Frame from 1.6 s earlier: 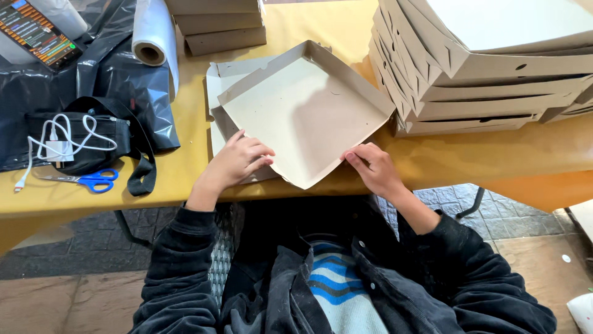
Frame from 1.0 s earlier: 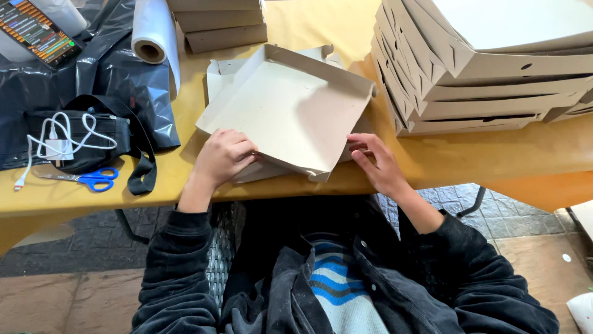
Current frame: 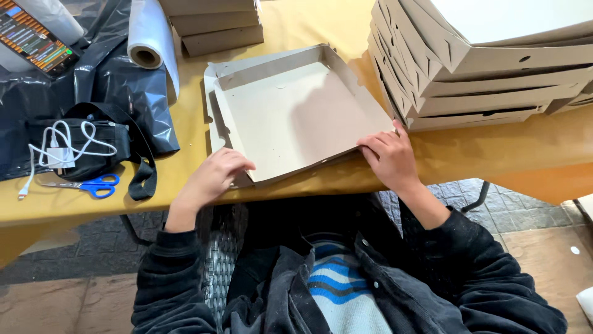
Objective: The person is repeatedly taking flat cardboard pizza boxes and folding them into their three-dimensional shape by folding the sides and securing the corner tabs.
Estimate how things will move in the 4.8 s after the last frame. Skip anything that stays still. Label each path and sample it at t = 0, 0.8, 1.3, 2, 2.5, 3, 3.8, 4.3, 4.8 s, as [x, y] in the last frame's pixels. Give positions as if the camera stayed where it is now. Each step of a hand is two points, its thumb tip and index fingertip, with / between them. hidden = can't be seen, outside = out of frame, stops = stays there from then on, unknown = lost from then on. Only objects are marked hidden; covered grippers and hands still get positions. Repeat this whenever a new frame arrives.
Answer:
brown cardboard pizza box tray: [300, 115] [298, 115] [295, 115] [295, 114] [295, 118] [294, 118] [287, 109] [284, 101] [284, 101]
left hand: [246, 167]/[250, 167] [258, 163]/[265, 165] [247, 181]/[245, 176] [253, 170]/[243, 172] [252, 193]/[238, 181] [245, 175]/[237, 159] [267, 183]/[268, 162] [351, 158]/[355, 132] [452, 66]/[453, 45]
right hand: [361, 146]/[358, 144] [349, 157]/[344, 155] [349, 156]/[345, 156] [346, 158]/[342, 156] [349, 162]/[342, 161] [341, 161]/[329, 155] [322, 168]/[311, 152] [377, 136]/[372, 125] [547, 18]/[534, 16]

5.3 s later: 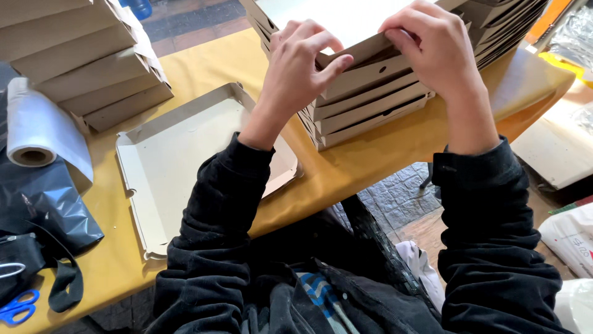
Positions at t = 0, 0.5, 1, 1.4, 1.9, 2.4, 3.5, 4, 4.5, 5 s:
brown cardboard pizza box tray: [347, 14] [341, 25] [259, 60] [177, 105] [178, 157] [208, 161] [216, 158] stops
left hand: [353, 60]/[341, 56] [329, 66]/[304, 56] [223, 137]/[204, 139] [155, 205]/[142, 208] [159, 239]/[143, 244] [191, 236]/[182, 234] [286, 169]/[284, 172] [281, 178]/[275, 180] [204, 223]/[195, 217] [174, 233]/[174, 229]
right hand: [385, 32]/[382, 35] [370, 49]/[366, 35] [281, 131]/[263, 111] [227, 184]/[200, 174] [252, 172]/[247, 169] [283, 182]/[278, 172] [290, 164]/[292, 152] [300, 161]/[297, 155] [289, 157]/[296, 156] [285, 164]/[294, 166]

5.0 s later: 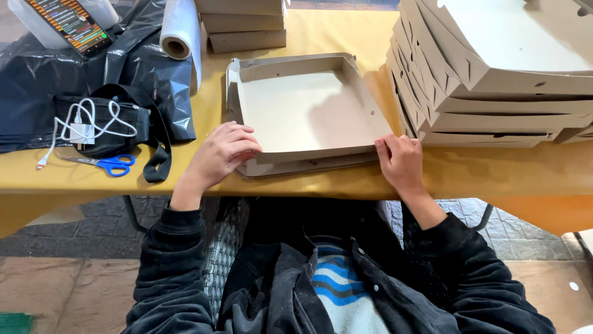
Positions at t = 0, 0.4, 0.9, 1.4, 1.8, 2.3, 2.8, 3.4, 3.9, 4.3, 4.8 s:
brown cardboard pizza box tray: [310, 109] [313, 116] [310, 119] [308, 115] [309, 115] [309, 114] [315, 115] [309, 119] [311, 119] [317, 125] [317, 120]
left hand: [258, 157]/[259, 153] [308, 176]/[312, 167] [343, 186]/[349, 175] [337, 180]/[342, 175] [339, 178]/[339, 174] [334, 176]/[335, 170] [294, 164]/[288, 158] [252, 181]/[266, 175] [281, 182]/[287, 174] [289, 200]/[305, 197] [309, 188]/[309, 186]
right hand: [376, 141]/[381, 146] [369, 148]/[372, 128] [358, 167]/[349, 163] [356, 166]/[352, 167] [340, 189]/[342, 183] [343, 190]/[351, 183] [373, 167]/[376, 168] [399, 146]/[390, 141] [384, 149]/[392, 126] [380, 155]/[395, 125] [352, 172]/[350, 153]

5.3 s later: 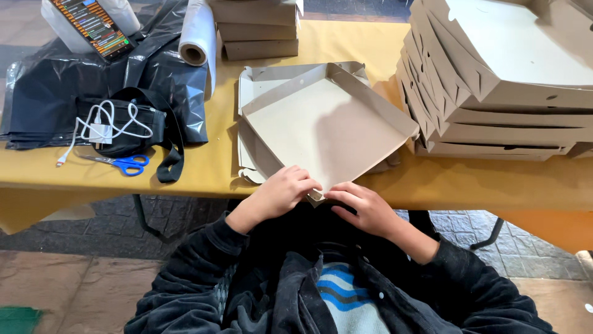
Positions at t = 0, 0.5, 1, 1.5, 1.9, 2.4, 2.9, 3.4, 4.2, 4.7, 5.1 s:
brown cardboard pizza box tray: [326, 130] [322, 132] [318, 138] [311, 137] [324, 130] [321, 126] [320, 123] [323, 118] [312, 121] [329, 108] [329, 108]
left hand: [314, 192]/[318, 189] [297, 175]/[299, 168] [267, 163]/[259, 164] [237, 158]/[227, 163] [244, 167]/[255, 170] [257, 168]/[265, 171] [266, 165]/[272, 163] [267, 175]/[264, 160] [266, 175]/[254, 149] [315, 161]/[313, 136] [405, 116]/[410, 100]
right hand: [332, 205]/[327, 195] [338, 208]/[339, 201] [352, 213]/[357, 199] [348, 212]/[355, 193] [401, 159]/[393, 158] [399, 154]/[394, 151] [399, 156]/[396, 150] [403, 155]/[396, 148] [372, 165]/[377, 144] [387, 157]/[383, 139] [476, 118]/[482, 106]

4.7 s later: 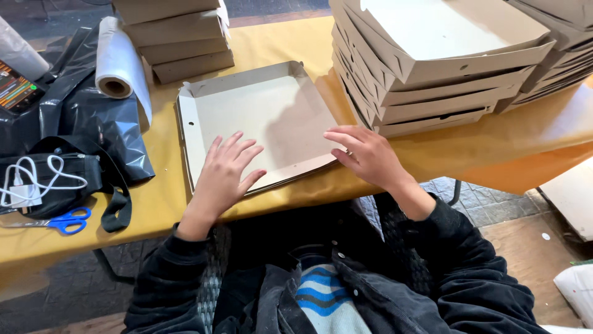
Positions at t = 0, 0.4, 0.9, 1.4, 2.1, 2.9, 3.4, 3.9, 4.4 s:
brown cardboard pizza box tray: [440, 24] [440, 24] [445, 22] [457, 18] [381, 23] [257, 107] [261, 139] [259, 133] [256, 135]
left hand: [266, 171]/[259, 146] [338, 109]/[339, 94] [368, 41]/[404, 32] [373, 18]/[388, 18] [315, 73]/[286, 46] [189, 206]/[164, 176] [213, 210]/[199, 192] [289, 188]/[278, 165] [327, 165]/[320, 163]
right hand: [334, 152]/[326, 135] [399, 100]/[401, 88] [417, 75]/[427, 56] [415, 82]/[420, 62] [413, 83]/[422, 63] [364, 123]/[378, 106] [339, 164]/[337, 150] [328, 173]/[325, 162] [333, 161]/[329, 149]

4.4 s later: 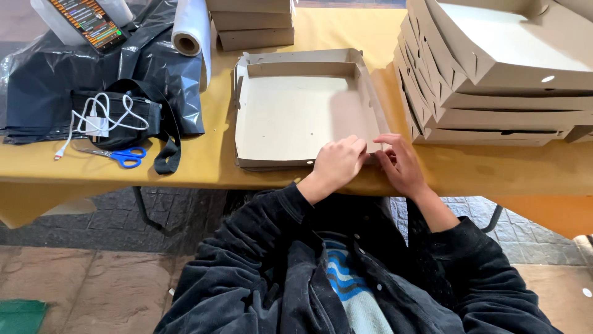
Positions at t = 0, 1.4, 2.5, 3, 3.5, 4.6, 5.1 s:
brown cardboard pizza box tray: [304, 113] [311, 114] [314, 117] [324, 106] [324, 106] [338, 113] [332, 112]
left hand: [369, 157]/[362, 153] [287, 168]/[286, 160] [302, 187]/[302, 177] [347, 173]/[348, 168] [344, 171]/[344, 168] [279, 141]/[273, 141] [271, 156]/[267, 161]
right hand: [376, 153]/[374, 141] [381, 152]/[382, 150] [373, 157]/[378, 131] [349, 181]/[350, 156] [346, 182]/[351, 158] [379, 159]/[387, 156] [386, 151]/[399, 143]

